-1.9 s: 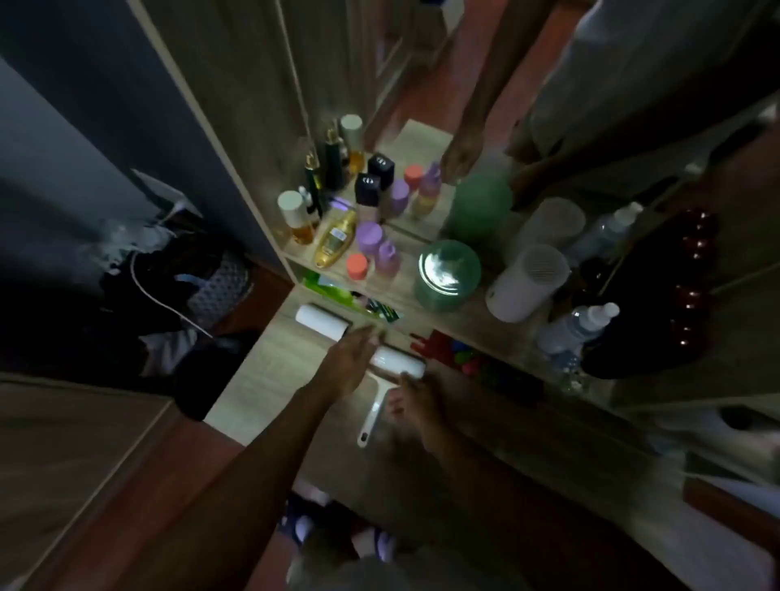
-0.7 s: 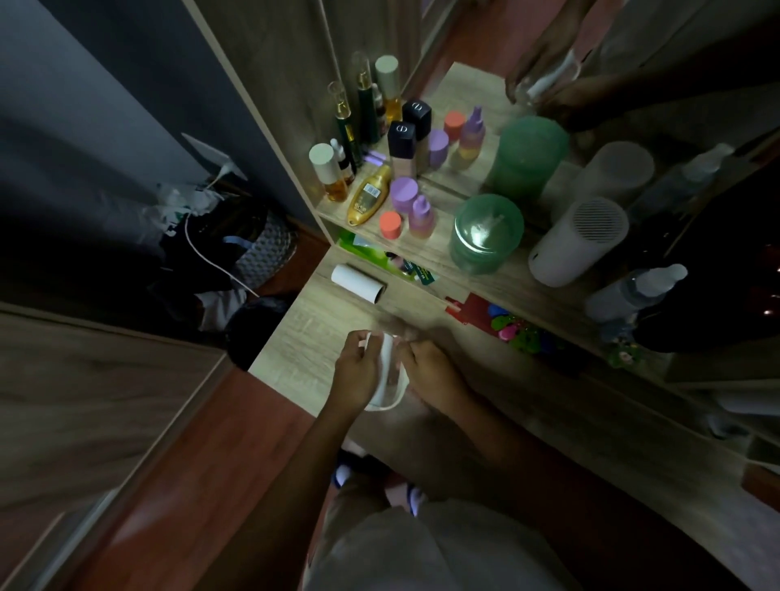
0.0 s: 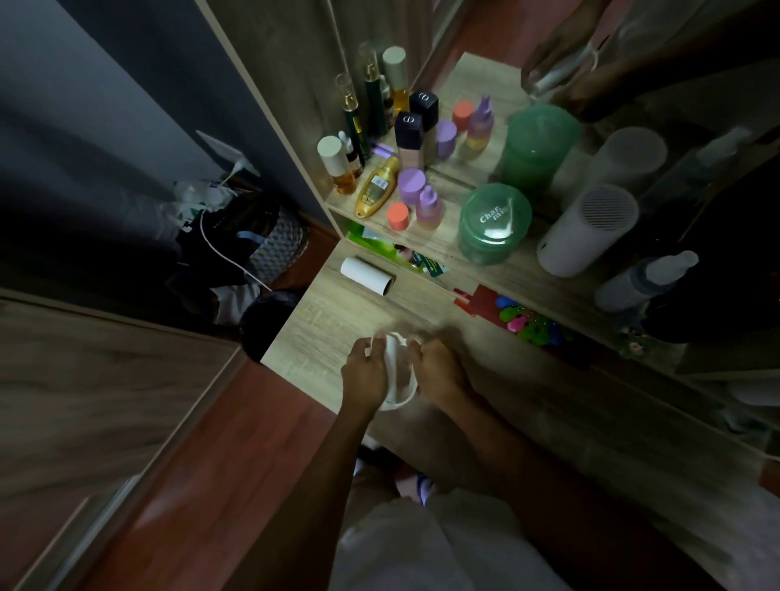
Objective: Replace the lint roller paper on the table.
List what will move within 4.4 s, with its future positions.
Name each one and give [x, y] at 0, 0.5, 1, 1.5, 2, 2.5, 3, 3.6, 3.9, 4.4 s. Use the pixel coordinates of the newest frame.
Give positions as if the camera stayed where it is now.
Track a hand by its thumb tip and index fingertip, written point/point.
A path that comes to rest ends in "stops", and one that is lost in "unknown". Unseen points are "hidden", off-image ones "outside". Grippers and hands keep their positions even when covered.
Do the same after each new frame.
white lint roller handle: [413, 381] [416, 380] [429, 382] [436, 387] stops
used white lint paper roll: [391, 368] [393, 366] [384, 352] [385, 360] [388, 371] [381, 374] [360, 357] [361, 328] [353, 334] [353, 336]
white round roller end cap: hidden hidden hidden hidden hidden [403, 328] [399, 309] stops
white round roller end cap: hidden hidden hidden hidden hidden hidden [367, 370] [386, 350] [405, 338] [426, 319]
left hand: [376, 331]/[381, 342] [380, 332]/[386, 336] [370, 319]/[376, 320] [383, 324]/[388, 326] [381, 333]/[387, 325] [375, 334]/[383, 345] [338, 327]/[356, 340] [346, 289]/[344, 298] [334, 300]/[332, 304] [324, 316]/[324, 330]
right hand: [411, 339]/[414, 361] [417, 344]/[420, 367] [428, 344]/[437, 366] [434, 342]/[438, 355] [388, 332]/[389, 332] [406, 331]/[411, 321] [402, 300]/[407, 297] [384, 345]/[381, 332] [399, 336]/[397, 324] [423, 325]/[417, 315]

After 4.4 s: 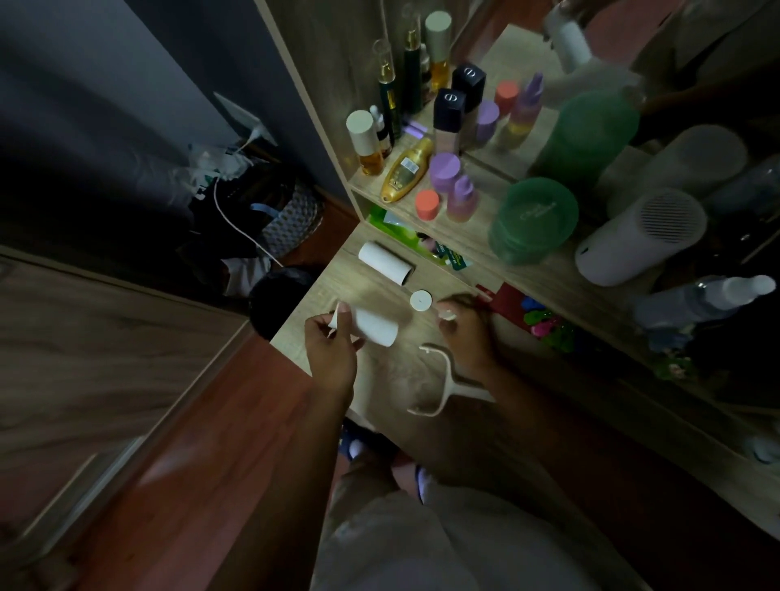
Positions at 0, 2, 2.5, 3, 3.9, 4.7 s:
used white lint paper roll: [368, 325] [281, 329] [305, 334] [308, 311] stops
new white lint paper roll: [384, 262] [384, 262] [384, 262] [384, 262] [384, 262] [376, 305]
white round roller end cap: [446, 314] hidden hidden hidden [417, 315] hidden
right hand: [442, 320]/[436, 310] [267, 328]/[276, 326] [294, 335]/[305, 325] [276, 333]/[288, 325] [361, 308]/[365, 293] [419, 319]/[416, 307]

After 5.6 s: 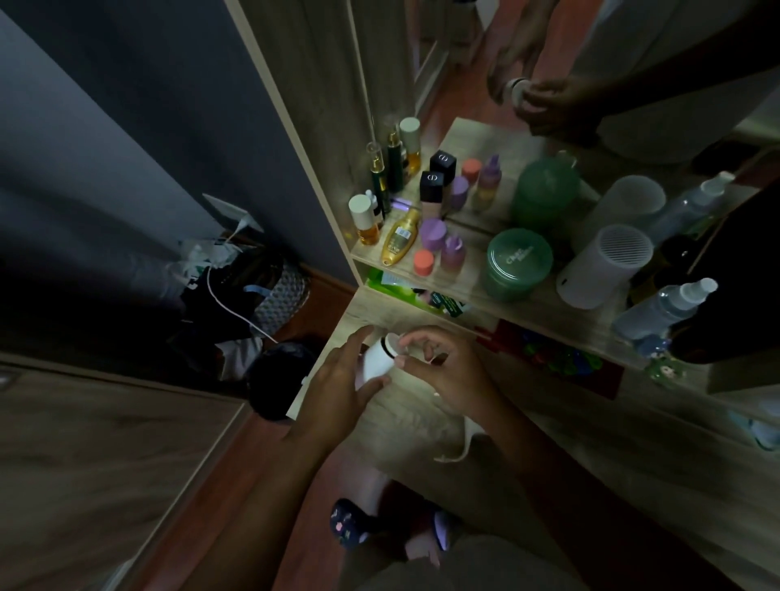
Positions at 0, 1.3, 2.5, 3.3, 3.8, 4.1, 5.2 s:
white lint roller handle: [470, 428] [470, 428] [470, 428] [470, 428] [470, 428] [470, 425] [436, 339]
new white lint paper roll: [378, 361] [393, 355] [379, 358] [386, 355] [385, 350] [382, 351] [388, 349]
white round roller end cap: [394, 345] [396, 326] hidden hidden hidden hidden hidden
white round roller end cap: hidden [452, 357] [412, 352] [402, 357] [405, 367] [402, 372] hidden
left hand: [388, 377]/[370, 325] [407, 353]/[389, 319] [367, 345]/[382, 354] [372, 340]/[392, 351] [375, 335]/[370, 336] [375, 337]/[364, 334] [380, 334]/[375, 328]
right hand: [398, 360]/[400, 345] [436, 354]/[432, 343] [417, 350]/[418, 343] [400, 352]/[415, 349] [428, 350]/[436, 365] [455, 391]/[469, 402] [424, 324]/[454, 346]

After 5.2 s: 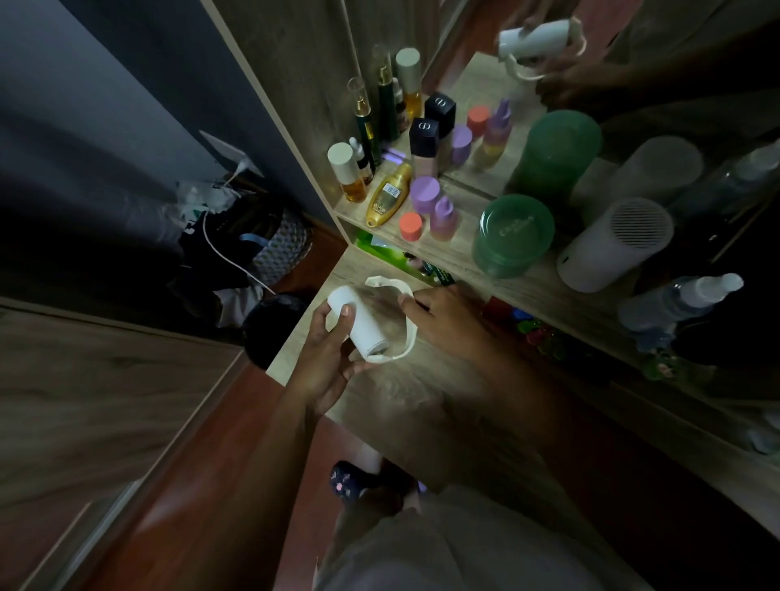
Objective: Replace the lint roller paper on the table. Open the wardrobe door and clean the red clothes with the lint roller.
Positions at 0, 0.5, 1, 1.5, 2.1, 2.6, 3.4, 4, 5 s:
white lint roller handle: [411, 316] [415, 316] [418, 313] [417, 318] [419, 332] [407, 328] [373, 340] [90, 357] outside
new white lint paper roll: [358, 322] [367, 321] [376, 323] [379, 330] [383, 345] [372, 334] [340, 334] [100, 331] outside
wooden sliding wardrobe door: [97, 402] [97, 402] [97, 402] [97, 402] [97, 402] [97, 402] [97, 402] [97, 402] outside
left hand: [352, 305]/[351, 297] [365, 307]/[363, 293] [372, 307]/[374, 294] [372, 313]/[379, 303] [380, 330]/[384, 318] [379, 328]/[362, 289] [348, 328]/[317, 266] [102, 324]/[71, 271] outside
right hand: [404, 295]/[433, 322] [404, 291]/[429, 317] [406, 283]/[430, 306] [401, 288]/[422, 312] [393, 296]/[420, 319] [390, 291]/[404, 314] [364, 299]/[383, 327] [137, 328]/[157, 333] outside

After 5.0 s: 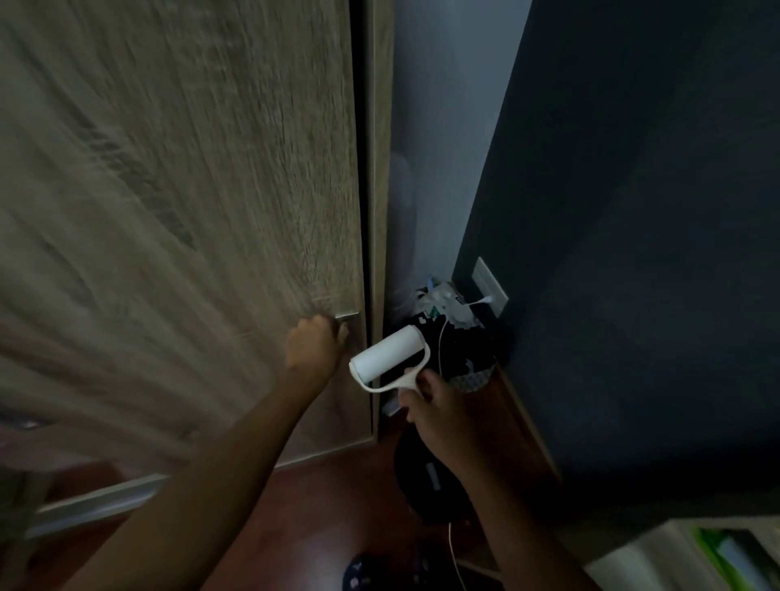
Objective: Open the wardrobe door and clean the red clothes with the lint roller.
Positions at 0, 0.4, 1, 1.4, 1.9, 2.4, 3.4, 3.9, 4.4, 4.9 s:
white lint roller handle: [407, 379] [391, 368] [294, 341] [177, 327] [75, 327] [2, 316] [47, 246] outside [68, 341] outside
new white lint paper roll: [389, 353] [369, 342] [268, 319] [151, 307] [44, 306] outside outside outside [16, 345] outside
wooden sliding wardrobe door: [195, 225] [158, 239] outside outside outside outside outside stops
red long-sleeved top: hidden hidden hidden [127, 193] [127, 193] [127, 193] [127, 193] [78, 226] [35, 233] [21, 237]
left hand: [345, 325]/[330, 342] [330, 326]/[314, 340] [155, 330]/[148, 335] outside outside outside outside outside outside outside
right hand: [403, 390]/[398, 379] [384, 378]/[383, 370] [292, 352]/[295, 367] [176, 339]/[175, 356] [67, 336]/[72, 345] outside [42, 254]/[57, 287] outside [68, 343]/[89, 361] outside

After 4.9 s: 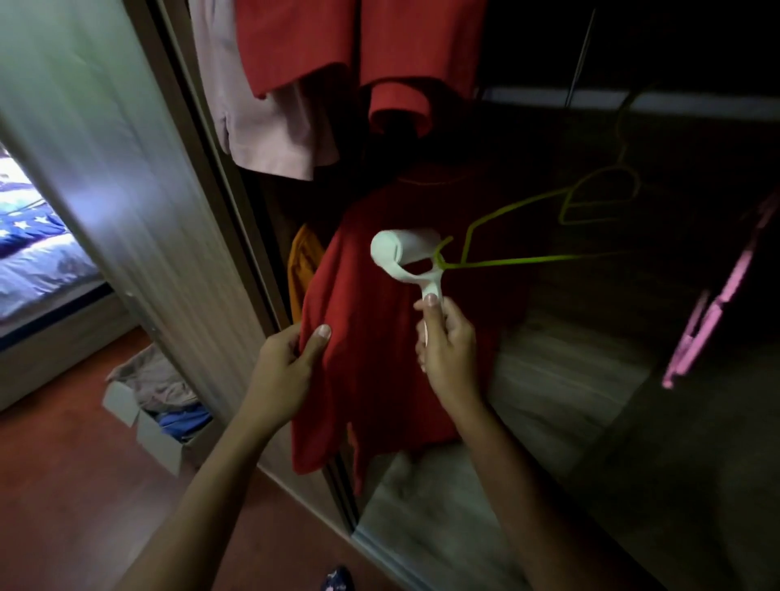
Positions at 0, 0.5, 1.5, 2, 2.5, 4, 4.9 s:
white lint roller handle: [430, 281] [363, 406] [366, 374] [351, 390] [440, 277] [489, 311] [471, 339]
new white lint paper roll: [406, 246] [330, 382] [328, 360] [308, 379] [419, 247] [485, 275] [462, 314]
red long-sleeved top: [390, 311] [390, 305] [386, 302] [392, 305] [375, 314] [378, 306] [373, 310]
left hand: [327, 325]/[333, 350] [301, 332]/[303, 341] [266, 328]/[280, 350] [261, 314]/[264, 345] [278, 323]/[281, 355] [263, 317]/[268, 345] [264, 327]/[271, 352]
right hand: [430, 297]/[414, 311] [370, 415]/[369, 438] [374, 383]/[365, 406] [365, 393]/[358, 414] [444, 291]/[423, 297] [494, 300]/[475, 309] [476, 335]/[457, 343]

